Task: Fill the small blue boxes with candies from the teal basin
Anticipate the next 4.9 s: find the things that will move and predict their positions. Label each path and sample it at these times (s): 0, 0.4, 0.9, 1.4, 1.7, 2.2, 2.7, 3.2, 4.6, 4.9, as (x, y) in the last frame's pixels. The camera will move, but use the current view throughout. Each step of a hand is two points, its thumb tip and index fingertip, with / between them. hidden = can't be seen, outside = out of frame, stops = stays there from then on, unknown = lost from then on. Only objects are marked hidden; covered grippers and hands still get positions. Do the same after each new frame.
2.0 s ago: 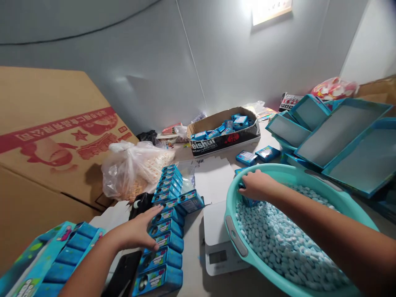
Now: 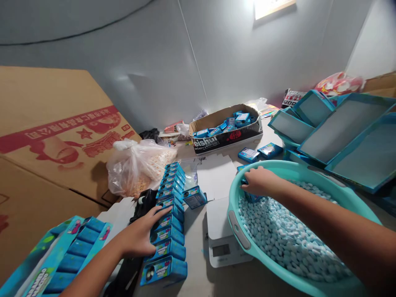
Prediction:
small blue candy box: (195, 197) (195, 197) (195, 197) (195, 197) (195, 197) (195, 197) (195, 197) (195, 197) (187, 164) (189, 164)
small blue candy box: (163, 271) (163, 271) (163, 271) (164, 272) (166, 271) (150, 275) (150, 275) (141, 275) hidden hidden
row of small blue candy boxes: (170, 210) (168, 209) (169, 208) (174, 195) stops
left hand: (150, 246)/(171, 209) (142, 247)/(167, 210) (148, 244)/(166, 210) (147, 271)/(131, 259) (147, 275)/(152, 270) (127, 276)/(134, 276) (162, 263)/(133, 262) (186, 209)/(183, 199) (181, 163)/(187, 156) (185, 162)/(190, 155)

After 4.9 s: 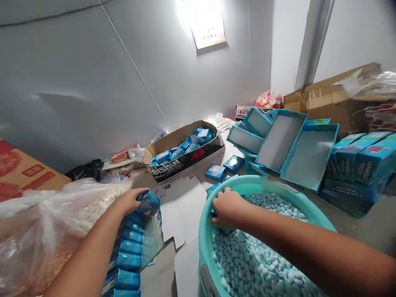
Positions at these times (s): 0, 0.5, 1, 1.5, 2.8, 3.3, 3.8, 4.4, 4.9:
small blue candy box: (220, 221) (223, 228) (225, 224) (227, 221) (226, 225) (222, 223) (217, 222) (223, 224) (232, 222)
small blue candy box: (148, 202) (146, 257) outside outside hidden hidden hidden hidden hidden
right hand: (211, 221)/(218, 208) (211, 222)/(219, 209) (213, 221)/(221, 209) (221, 226)/(224, 211) (232, 243)/(228, 235) (234, 249)/(230, 236) outside/(236, 241) (240, 225)/(239, 219) (228, 229)/(228, 235)

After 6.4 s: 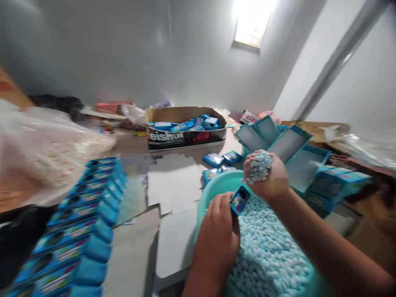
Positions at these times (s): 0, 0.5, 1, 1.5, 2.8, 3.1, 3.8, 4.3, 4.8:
small blue candy box: (239, 201) (240, 203) (240, 203) (239, 203) (237, 201) (231, 197) stops
handful of pale blue candies: (259, 166) (264, 172) (259, 175) (258, 174) (255, 168) hidden hidden hidden hidden
left hand: (233, 216)/(236, 195) (232, 216)/(236, 196) (233, 215)/(235, 195) (233, 215)/(234, 194) (233, 213)/(231, 193) (231, 209)/(225, 190) (231, 208)/(224, 190) stops
right hand: (261, 155)/(262, 154) (265, 158)/(265, 159) (261, 158)/(259, 161) (261, 158)/(260, 163) (257, 155)/(248, 168) (236, 169)/(234, 175) (233, 174)/(246, 190) (241, 165)/(234, 184) (229, 193)/(225, 179)

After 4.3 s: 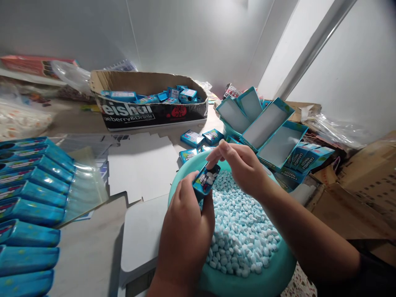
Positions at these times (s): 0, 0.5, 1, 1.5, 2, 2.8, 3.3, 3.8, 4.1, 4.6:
small blue candy box: (206, 181) (205, 180) (205, 180) (205, 180) (204, 180) (202, 179) (201, 179) (197, 179) (185, 177) (187, 177)
left hand: (207, 191)/(199, 172) (205, 191)/(196, 173) (205, 192)/(196, 173) (206, 191)/(197, 173) (206, 191)/(196, 173) (207, 189)/(194, 172) (208, 189)/(195, 172) (208, 187)/(189, 169) (204, 183)/(177, 165) (204, 184)/(175, 164)
right hand: (218, 142)/(210, 165) (203, 176)/(199, 161) (203, 176)/(202, 161) (211, 151)/(211, 157) (209, 161)/(211, 163) unknown

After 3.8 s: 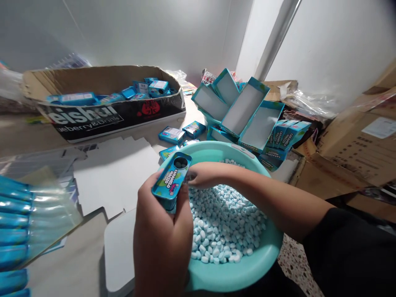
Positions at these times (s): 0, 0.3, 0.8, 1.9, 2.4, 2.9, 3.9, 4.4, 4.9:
small blue candy box: (171, 180) (153, 182) (156, 181) (164, 180) (168, 179) (180, 178) (194, 181) stops
left hand: (185, 186)/(161, 172) (177, 184)/(141, 170) (178, 185)/(140, 170) (179, 187)/(153, 171) (182, 186)/(159, 170) (190, 188)/(171, 171) (195, 192)/(187, 175) stops
right hand: (186, 187)/(189, 188) (169, 201)/(174, 190) (165, 209)/(161, 200) unknown

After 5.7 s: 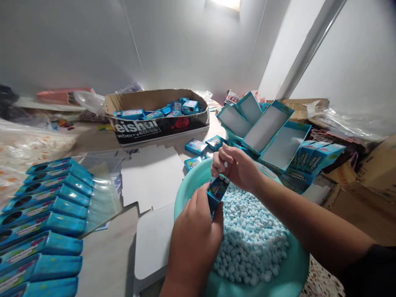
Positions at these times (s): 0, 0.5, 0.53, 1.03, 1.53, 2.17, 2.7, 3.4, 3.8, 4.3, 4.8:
small blue candy box: (217, 191) (215, 191) (215, 190) (203, 188) (205, 188) (202, 186) (182, 186) (201, 186) (210, 190) (209, 190) (203, 191)
left hand: (217, 202)/(211, 185) (215, 202)/(210, 185) (214, 201)/(209, 185) (209, 195)/(196, 182) (210, 196)/(198, 182) (210, 195)/(195, 179) (189, 183)/(177, 178) (209, 194)/(197, 177) (212, 196)/(206, 178) stops
right hand: (222, 145)/(232, 163) (221, 144)/(231, 164) (220, 144)/(230, 164) (207, 164)/(216, 172) (207, 164)/(215, 178) (216, 150)/(209, 157) unknown

